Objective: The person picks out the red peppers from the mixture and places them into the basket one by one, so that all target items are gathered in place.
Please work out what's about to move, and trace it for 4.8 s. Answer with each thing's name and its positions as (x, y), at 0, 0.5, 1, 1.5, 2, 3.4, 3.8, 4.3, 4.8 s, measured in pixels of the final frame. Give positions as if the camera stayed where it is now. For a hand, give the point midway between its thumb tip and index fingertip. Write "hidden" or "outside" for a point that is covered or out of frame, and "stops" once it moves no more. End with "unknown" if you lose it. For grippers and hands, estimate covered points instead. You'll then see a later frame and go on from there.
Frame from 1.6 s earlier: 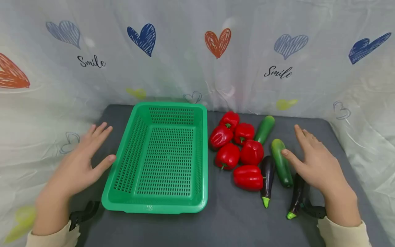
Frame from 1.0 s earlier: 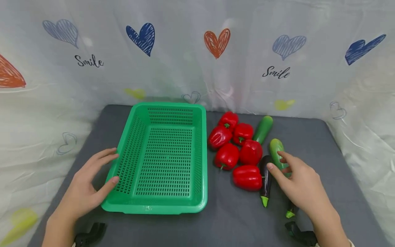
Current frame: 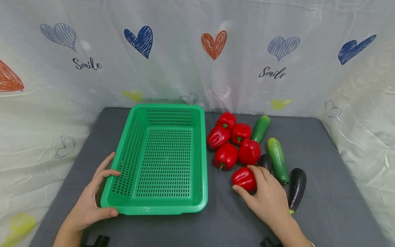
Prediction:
red bell pepper: (246, 179) (246, 179) (246, 180) (244, 179) (239, 175) (199, 163) (186, 167) (181, 172) (182, 182)
right hand: (240, 178) (239, 179) (239, 180) (237, 180) (232, 175) (192, 168) (178, 169) (173, 174) (175, 185)

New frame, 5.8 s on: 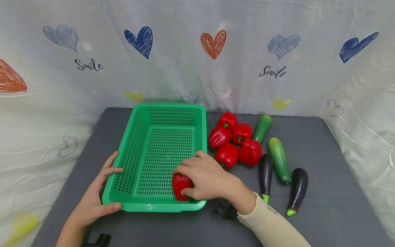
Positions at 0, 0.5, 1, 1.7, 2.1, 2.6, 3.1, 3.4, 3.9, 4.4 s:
right hand: (176, 184) (176, 184) (176, 182) (176, 173) (189, 155) (202, 147) (211, 147) (216, 151) (218, 156) (216, 160)

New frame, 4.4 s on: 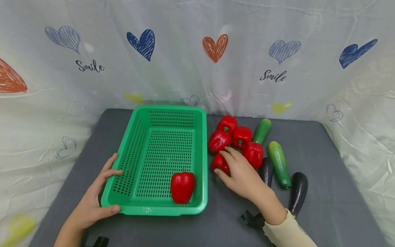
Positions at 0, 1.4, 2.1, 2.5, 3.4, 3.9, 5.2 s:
red bell pepper: (223, 163) (224, 167) (224, 167) (223, 167) (228, 162) (228, 157) (203, 146)
right hand: (216, 163) (217, 168) (217, 168) (217, 166) (222, 160) (221, 155) (197, 145)

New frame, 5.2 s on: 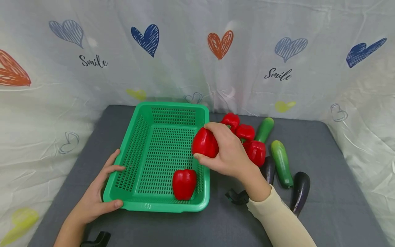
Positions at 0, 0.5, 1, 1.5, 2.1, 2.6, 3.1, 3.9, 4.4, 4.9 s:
red bell pepper: (206, 143) (196, 143) (192, 144) (189, 147) (188, 150) (187, 153) stops
right hand: (199, 142) (189, 141) (184, 145) (180, 148) (179, 149) (177, 152) (178, 154) (178, 156) (177, 153) (181, 143)

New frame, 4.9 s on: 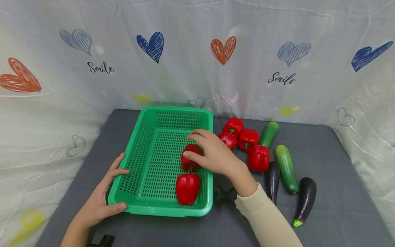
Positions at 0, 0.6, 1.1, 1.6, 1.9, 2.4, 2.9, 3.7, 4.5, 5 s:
red bell pepper: (226, 142) (226, 142) (226, 142) (225, 143) (224, 143) (224, 142) (224, 142) (225, 138) (228, 134) (228, 127)
right hand: (185, 147) (215, 124) (221, 131) (220, 138) (218, 141) (218, 142) (218, 142) (221, 139) (224, 132) (225, 126)

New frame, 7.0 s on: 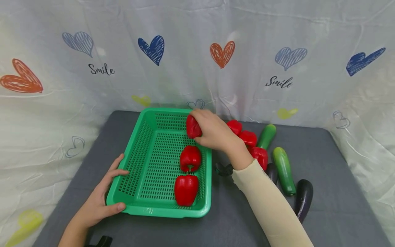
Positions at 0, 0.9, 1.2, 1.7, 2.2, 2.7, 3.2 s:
red bell pepper: (196, 126) (192, 133) stops
right hand: (191, 127) (187, 135) (186, 134) (185, 134) (187, 132) (185, 132) (186, 129)

